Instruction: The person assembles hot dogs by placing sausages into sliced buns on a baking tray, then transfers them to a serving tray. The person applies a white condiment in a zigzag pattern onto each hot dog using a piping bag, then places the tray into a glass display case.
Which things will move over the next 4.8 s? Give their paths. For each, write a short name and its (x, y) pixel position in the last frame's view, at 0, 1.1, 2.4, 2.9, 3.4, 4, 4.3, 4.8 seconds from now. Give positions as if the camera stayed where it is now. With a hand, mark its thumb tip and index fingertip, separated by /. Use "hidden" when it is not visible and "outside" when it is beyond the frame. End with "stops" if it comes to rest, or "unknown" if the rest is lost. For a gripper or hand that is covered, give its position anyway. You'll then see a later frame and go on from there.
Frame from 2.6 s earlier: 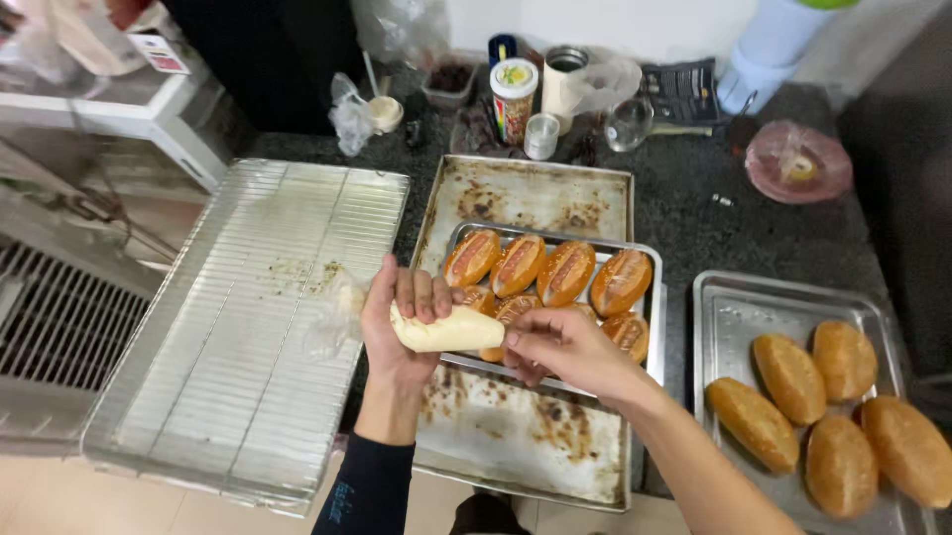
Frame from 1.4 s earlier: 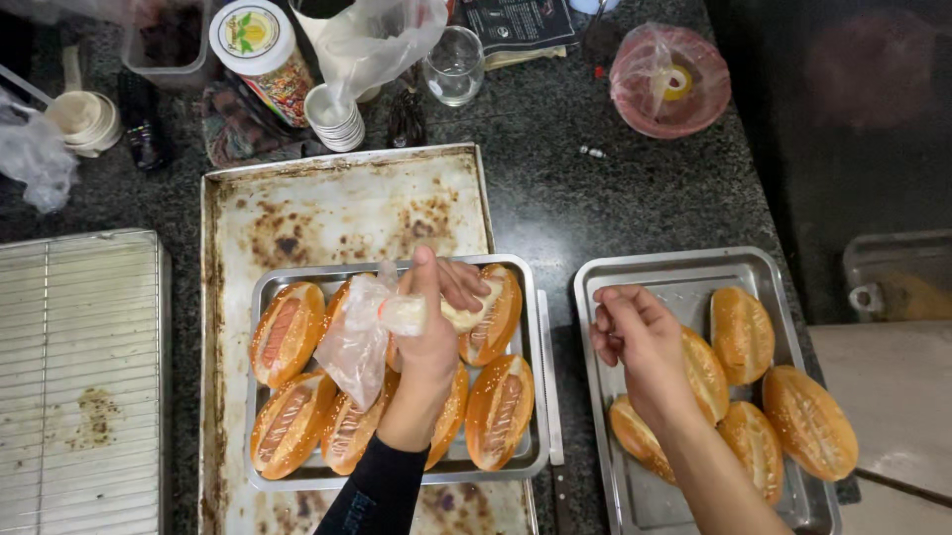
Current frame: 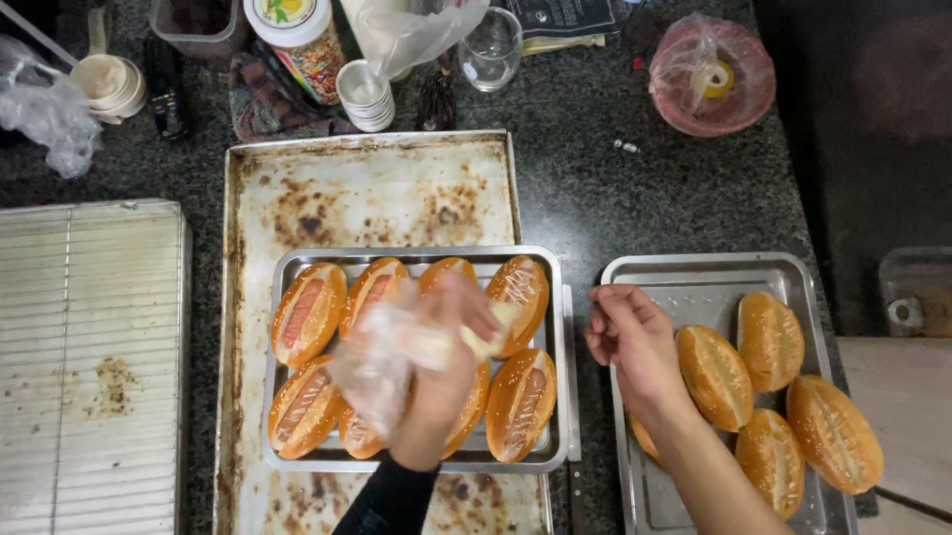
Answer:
piping bag of white sauce: (439, 339) (438, 451) (438, 530) (359, 474) (368, 463) (319, 484) (306, 490) (257, 511)
left hand: (433, 273)/(468, 322) (437, 378)/(477, 425) (473, 462)/(491, 491) (329, 431)/(384, 456) (374, 399)/(417, 432) (340, 426)/(381, 464) (314, 439)/(364, 481) (230, 459)/(292, 484)
right hand: (608, 293)/(597, 300) (616, 335)/(603, 339) (617, 381)/(604, 381) (597, 388)/(587, 388) (577, 391)/(567, 391) (549, 388)/(538, 389) (529, 394)/(519, 397) (499, 400)/(489, 402)

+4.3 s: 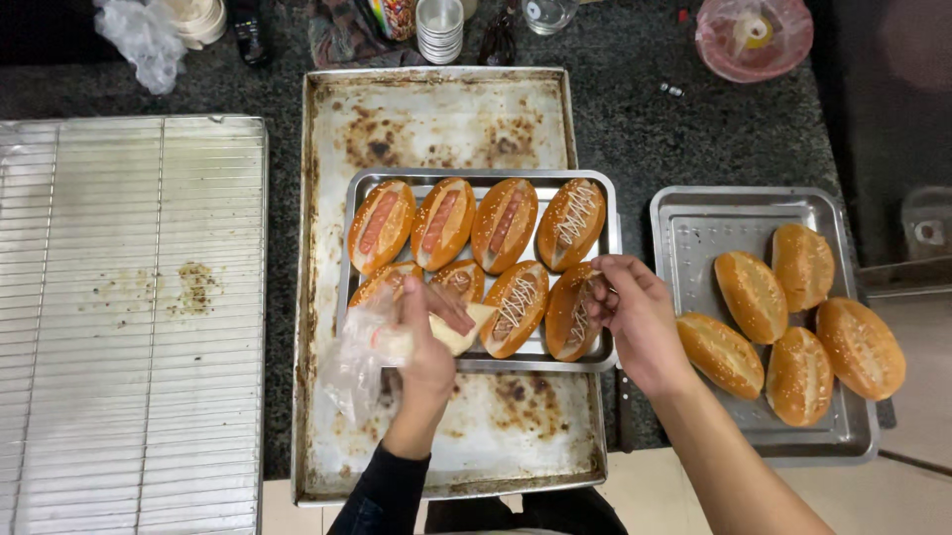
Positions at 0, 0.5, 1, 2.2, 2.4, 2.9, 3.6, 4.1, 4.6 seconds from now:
piping bag of white sauce: (416, 336) (387, 343) (391, 321) (348, 362) (321, 353) (336, 333) (328, 359) (303, 371) (284, 364)
left hand: (425, 291)/(465, 333) (357, 299)/(405, 329) (376, 262)/(418, 303) (313, 309)/(360, 346) (264, 307)/(314, 331) (292, 278)/(344, 309) (264, 290)/(308, 315) (229, 317)/(284, 343) (201, 328)/(262, 348)
right hand: (607, 266)/(596, 271) (581, 269)/(570, 274) (562, 269)/(552, 276) (509, 264)/(503, 269) (497, 264)/(491, 271) (482, 266)/(476, 274) (465, 266)/(457, 273) (450, 267)/(444, 277) (443, 277)/(438, 285)

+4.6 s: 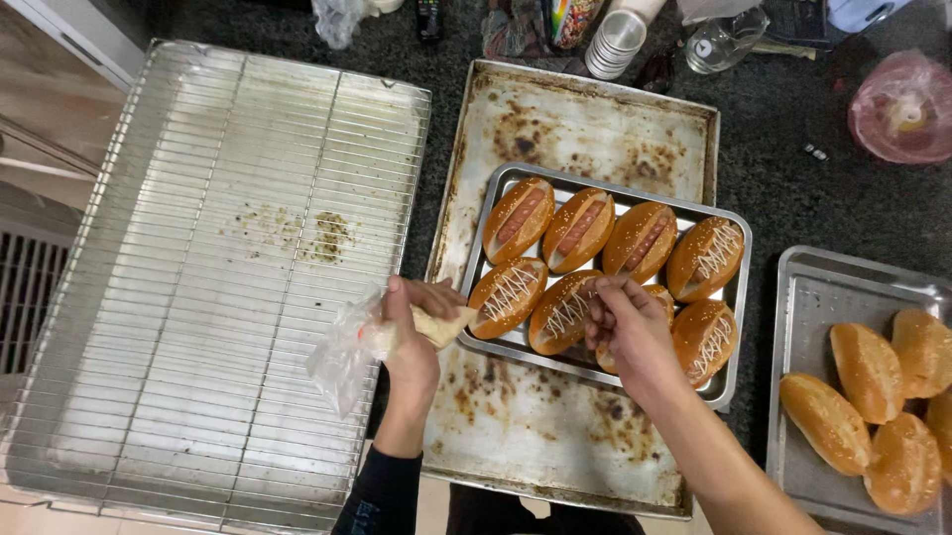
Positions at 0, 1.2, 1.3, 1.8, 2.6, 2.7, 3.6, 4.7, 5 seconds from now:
piping bag of white sauce: (402, 331) (534, 280) (555, 284) (722, 267) (914, 78) (908, 75) (908, 75) hidden hidden
steel tray of hot dogs: (602, 282) (602, 282) (602, 282) (602, 282) (602, 282) (602, 282) (564, 253) outside outside
left hand: (388, 282)/(431, 313) (587, 237)/(636, 309) (645, 244)/(684, 314) (945, 280)/(883, 238) (670, 257)/(657, 243) (609, 277)/(601, 264) (537, 322)/(526, 317) outside outside
right hand: (603, 286)/(593, 292) (706, 322)/(691, 332) (715, 328)/(712, 351) (849, 349)/(856, 295) outside outside/(946, 107) (855, 346)/(815, 333) (474, 394)/(455, 415) outside

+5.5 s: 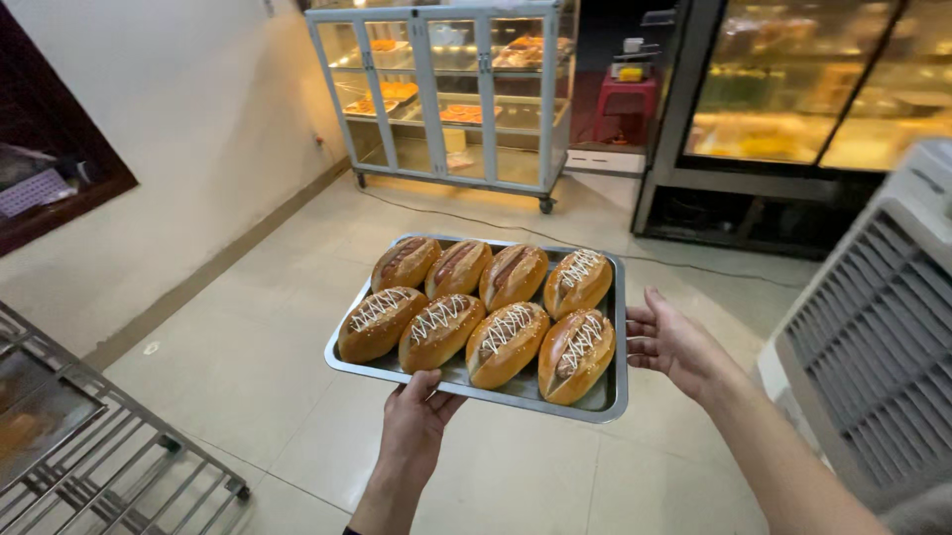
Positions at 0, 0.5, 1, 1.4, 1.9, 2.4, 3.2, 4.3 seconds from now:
steel tray of hot dogs: (480, 320) (431, 168) (358, 101) (341, 86) (282, 69) (306, 38) (354, 34) (354, 34)
white-framed glass cabinet door: (399, 97) (399, 97) (399, 97) (399, 97) (399, 97) (399, 97) (399, 97) (404, 134)
left hand: (431, 372)/(439, 364) (400, 229)/(403, 227) (335, 153)/(337, 152) (318, 131)/(323, 133) (263, 115)/(264, 116) (289, 66)/(293, 66) (325, 85)/(331, 95) (333, 84)/(331, 65)
right hand: (651, 290)/(618, 318) (530, 144)/(518, 170) (443, 91)/(436, 112) (424, 78)/(416, 98) (363, 59)/(359, 81) (391, 21)/(382, 40) (390, 44)/(391, 46) (392, 152)/(393, 158)

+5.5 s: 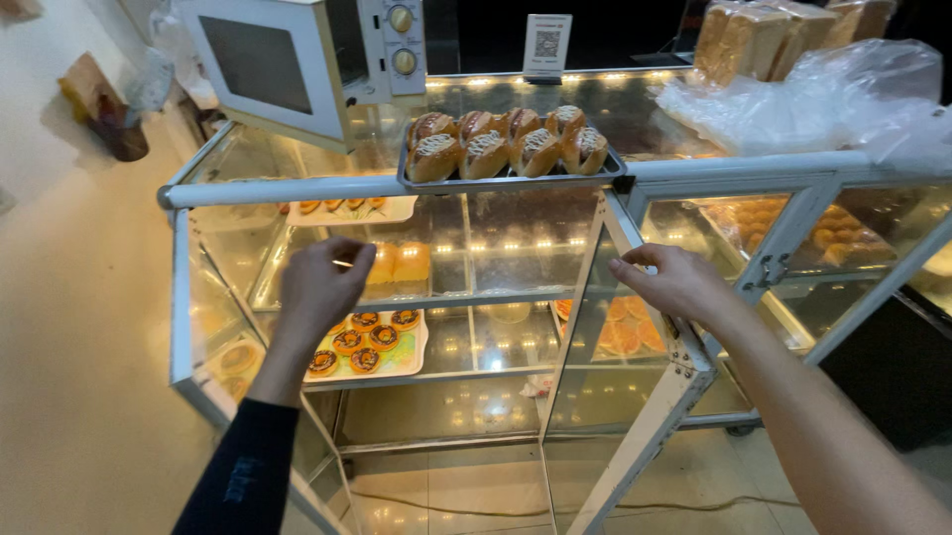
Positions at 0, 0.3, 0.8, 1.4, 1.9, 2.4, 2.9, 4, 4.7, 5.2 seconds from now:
steel tray of hot dogs: (510, 153) (510, 153) (502, 170) (431, 303) (474, 417) (493, 346) (491, 328) (506, 346) stops
white-framed glass cabinet door: (617, 372) (629, 378) (660, 386) (715, 309) (715, 309) (715, 309) (715, 309) (715, 309) (619, 346) (638, 370)
left hand: (369, 249)/(361, 251) (481, 202)/(483, 208) (482, 201)/(489, 204) (410, 370)/(416, 361) (439, 484)/(447, 469) (465, 390)/(469, 384) (469, 369)/(474, 368) (610, 411)/(614, 414) (656, 290)/(653, 249) (658, 317)/(672, 274)
right hand: (613, 269)/(630, 263) (632, 279)/(658, 261) (646, 249)/(666, 232) (611, 328)/(564, 318) (601, 433)/(557, 434) (603, 414)/(573, 411) (590, 387)/(561, 389) (655, 386)/(636, 382) (765, 316)/(749, 312) (684, 309)/(680, 293)

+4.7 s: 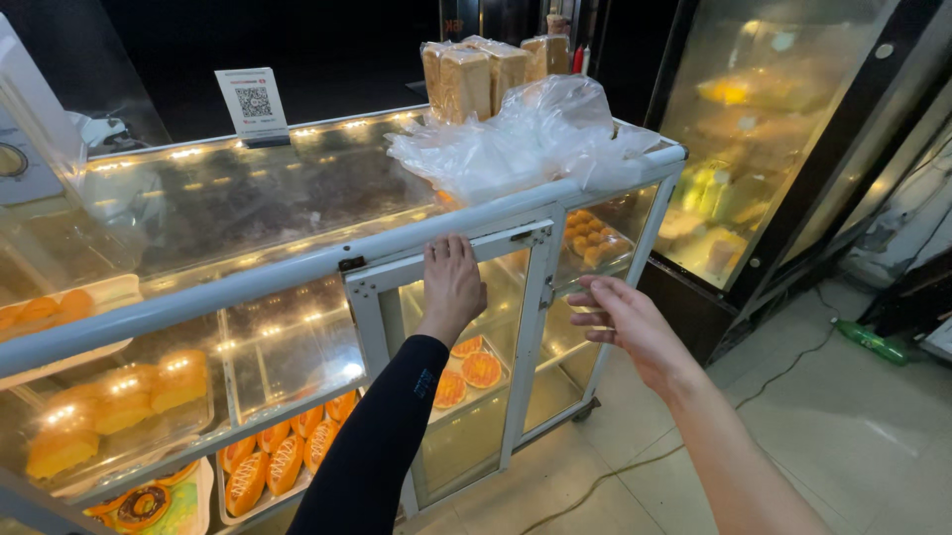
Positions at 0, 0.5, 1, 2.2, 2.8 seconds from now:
white-framed glass cabinet door: (458, 372) (482, 406) (403, 449) (236, 501) (277, 492)
left hand: (480, 285)/(459, 236) (487, 324)/(484, 264) (318, 380)/(301, 311) outside (54, 423)/(16, 367)
right hand: (599, 284)/(581, 281) (510, 307)/(501, 284) (392, 365)/(423, 346) (53, 432)/(39, 338) (162, 413)/(150, 330)

